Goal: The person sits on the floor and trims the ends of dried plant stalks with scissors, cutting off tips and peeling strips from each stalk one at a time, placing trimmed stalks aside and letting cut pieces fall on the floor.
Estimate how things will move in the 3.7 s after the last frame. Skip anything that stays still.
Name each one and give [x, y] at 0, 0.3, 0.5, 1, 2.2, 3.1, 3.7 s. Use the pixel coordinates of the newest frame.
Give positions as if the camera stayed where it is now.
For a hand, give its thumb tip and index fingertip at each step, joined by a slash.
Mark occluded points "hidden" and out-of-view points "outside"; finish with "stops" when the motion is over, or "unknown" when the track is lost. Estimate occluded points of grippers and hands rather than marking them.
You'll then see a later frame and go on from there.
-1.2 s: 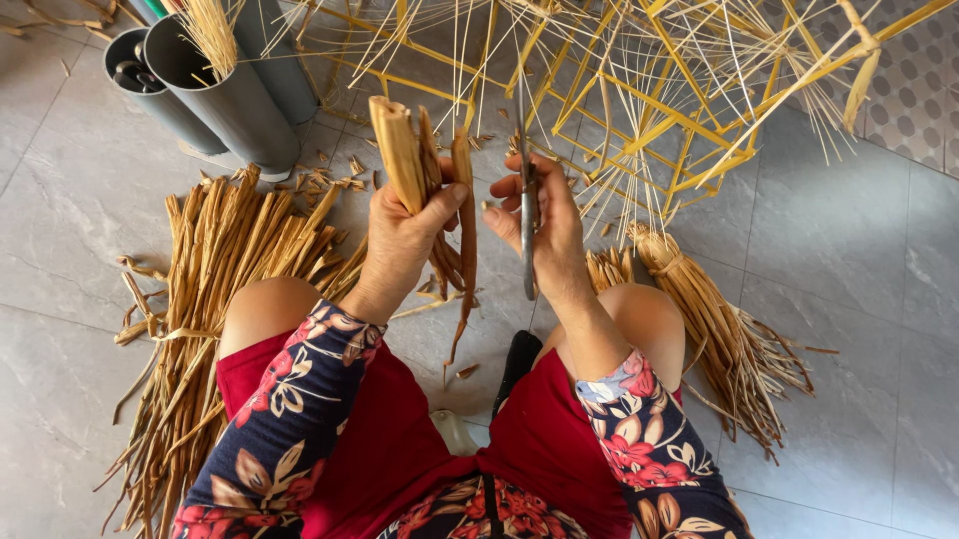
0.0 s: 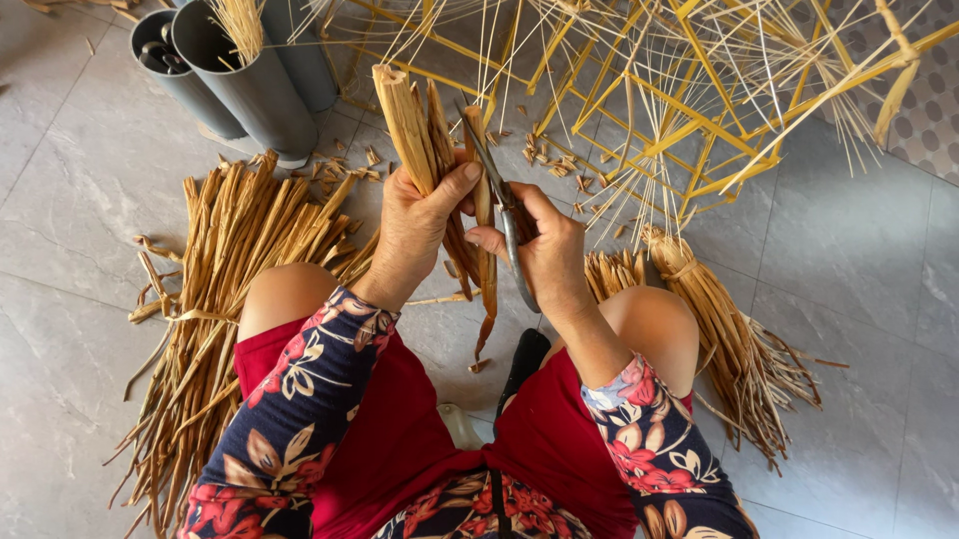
metal scissors: [502, 202] [501, 202] [499, 202] [512, 197] [572, 169] [568, 171] [512, 198]
small bunch of dried stalks: [436, 177] [433, 174] [431, 173] [449, 184] [490, 229] [458, 194] [444, 186]
left hand: [472, 172]/[474, 159] [468, 170]/[470, 159] [465, 171]/[468, 160] [484, 187]/[485, 179] [520, 222]/[534, 206] [501, 202]/[500, 197] [474, 178]/[481, 172]
right hand: [466, 234]/[495, 189] [468, 234]/[492, 196] [468, 236]/[492, 199] [481, 229]/[503, 198] [523, 204]/[548, 162] [520, 201]/[546, 160] [477, 233]/[513, 179]

